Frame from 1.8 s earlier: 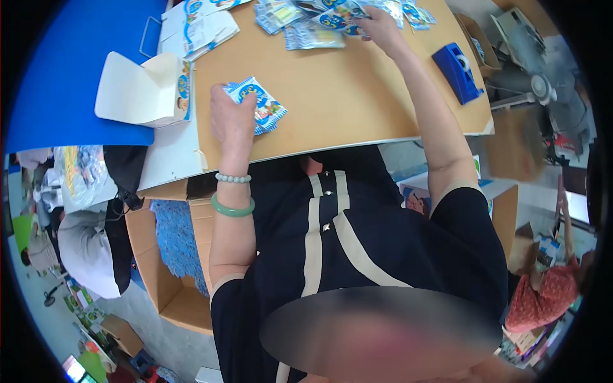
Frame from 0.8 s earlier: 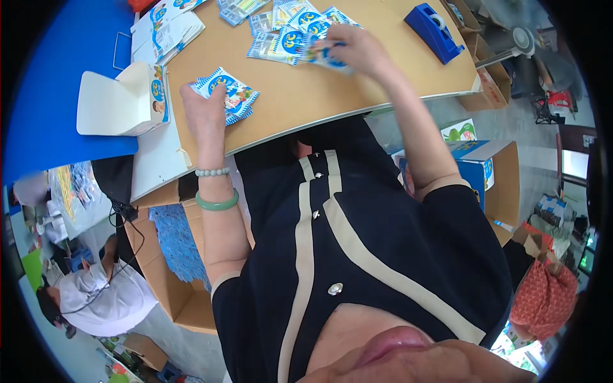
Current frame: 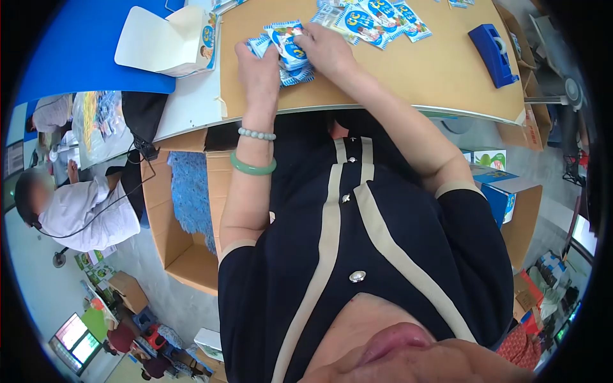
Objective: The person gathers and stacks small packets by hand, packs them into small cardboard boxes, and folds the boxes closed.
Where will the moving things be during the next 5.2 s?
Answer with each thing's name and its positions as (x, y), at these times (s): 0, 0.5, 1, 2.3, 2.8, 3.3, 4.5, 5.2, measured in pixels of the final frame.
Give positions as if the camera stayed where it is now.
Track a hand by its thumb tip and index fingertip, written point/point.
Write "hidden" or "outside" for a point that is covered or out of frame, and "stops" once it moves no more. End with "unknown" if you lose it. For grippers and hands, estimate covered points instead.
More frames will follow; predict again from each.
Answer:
clear-backed packet of yellow sticks: (332, 23) (332, 23) (332, 23) (332, 23) (332, 23) (332, 23) (332, 23) (358, 33)
blue and white packet: hidden hidden hidden (379, 9) (336, 24) (344, 61) (378, 53) (358, 36)
blue and white packet: (412, 21) (412, 21) (412, 21) (412, 21) (412, 21) (412, 21) (401, 13) (362, 29)
left hand: (281, 43)/(255, 42) (291, 45)/(254, 38) (295, 44)/(257, 36) (290, 46)/(250, 38) stops
right hand: (297, 36)/(301, 34) (358, 16)/(365, 5) (385, 23)/(394, 13) (384, 26)/(386, 12) (348, 14)/(342, 10) (356, 51)/(357, 40) (399, 25)/(406, 11) (367, 49)/(376, 35)

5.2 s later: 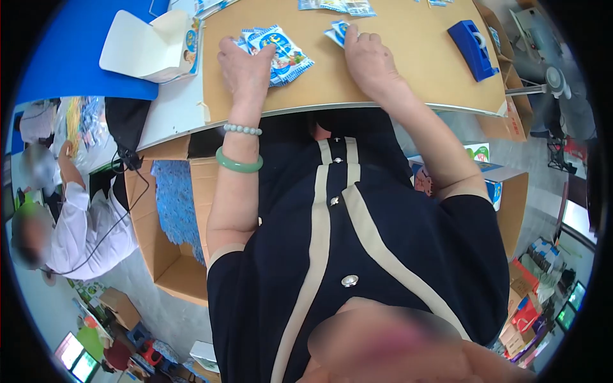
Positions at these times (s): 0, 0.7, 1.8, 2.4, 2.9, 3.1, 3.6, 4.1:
small white cardboard box with lid: (160, 47) (160, 47) (160, 47) (160, 47) (214, 53) (214, 51) (208, 59) (212, 59)
stack of blue and white packets: (276, 56) (278, 49) (160, 25) (173, 39) (210, 35) (210, 43) (203, 61) (207, 61)
left hand: (270, 49)/(230, 42) (269, 33)/(267, 34) (155, 32)/(141, 38) (163, 44)/(155, 50) (220, 49)/(202, 38) (197, 59)/(191, 50) (182, 74)/(183, 75) (184, 74)/(191, 73)
right hand: (348, 49)/(356, 35) (281, 44)/(302, 36) (182, 25)/(185, 14) (177, 47)/(176, 42) (227, 52)/(234, 46) (228, 50)/(230, 46) (212, 41)/(215, 34) (212, 41)/(221, 34)

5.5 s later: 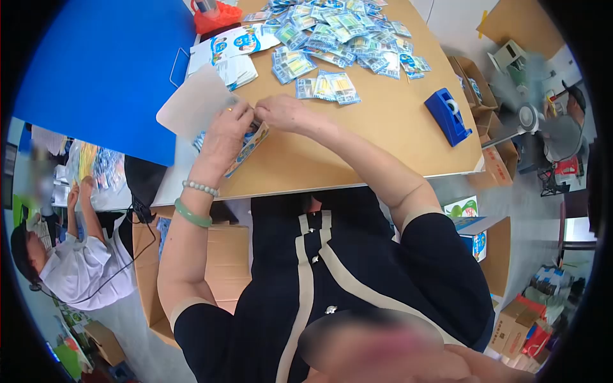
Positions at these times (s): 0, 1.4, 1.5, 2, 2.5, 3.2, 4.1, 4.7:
small white cardboard box with lid: (220, 129) (210, 122) (202, 121) (194, 128) stops
stack of blue and white packets: (230, 137) (212, 128) (205, 129) (197, 132) stops
stack of blue and white packets: (292, 65) (292, 65) (292, 65) (285, 65) (285, 118) (261, 158) (269, 165) (232, 183)
left hand: (244, 126)/(252, 116) (190, 132)/(185, 131) (187, 135)/(181, 134) (256, 142)/(253, 132) (276, 135)/(278, 132) (259, 157)/(257, 149) (250, 160)/(257, 154) (225, 171)/(223, 164)
right hand: (261, 115)/(263, 117) (232, 126)/(240, 114) (227, 122)/(238, 112) (287, 84)/(286, 62) (286, 110)/(286, 111) (292, 128)/(286, 129) (284, 150)/(282, 145) (243, 136)/(245, 130)

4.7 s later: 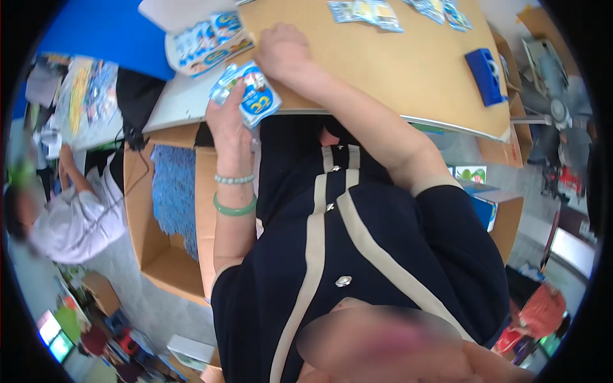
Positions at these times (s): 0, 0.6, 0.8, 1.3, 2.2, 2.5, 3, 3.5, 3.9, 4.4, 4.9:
stack of blue and white packets: (246, 93) (295, 60) (297, 60) (295, 63) (293, 63) (287, 62) (276, 60) (286, 52) (297, 48) (302, 40) (294, 45)
small bunch of clear-backed packets: (366, 12) (361, 9) (364, 10) (354, 10) (344, 28) (294, 54) hidden hidden hidden hidden hidden
left hand: (239, 78)/(236, 71) (281, 49)/(283, 46) (283, 49)/(283, 47) (282, 52)/(283, 49) (281, 49)/(282, 46) (268, 48)/(267, 46) (277, 44)/(262, 40) (292, 40)/(272, 38) (289, 36)/(276, 38) (295, 32)/(282, 34) (292, 46)/(274, 43)
right hand: (264, 43)/(266, 38) (384, 22)/(382, 10) (388, 19)/(384, 10) (368, 9)/(373, 12) (349, 23)/(337, 16) (298, 50)/(288, 46) (303, 71)/(293, 40) (301, 76)/(301, 46) (309, 72)/(304, 49) (316, 70)/(314, 53) outside

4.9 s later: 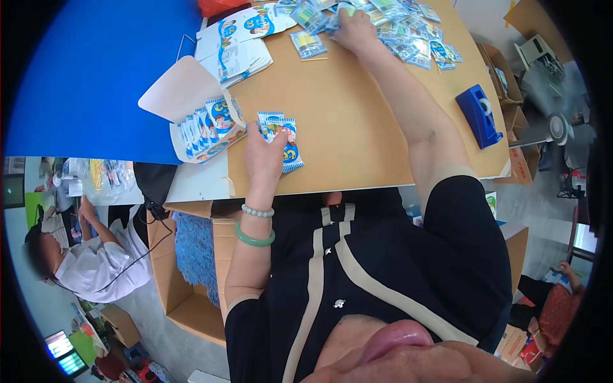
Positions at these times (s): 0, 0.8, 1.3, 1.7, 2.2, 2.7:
blue and white packet: hidden (374, 139) (372, 125) (374, 106) (320, 122) (287, 148)
loose handful of blue and white packets: (343, 21) (355, 106) stops
right hand: (341, 28)/(345, 9) (400, 98)/(414, 87) (376, 135)/(375, 105) (378, 104)/(380, 85) (327, 137)/(327, 121) (304, 166)/(293, 152)

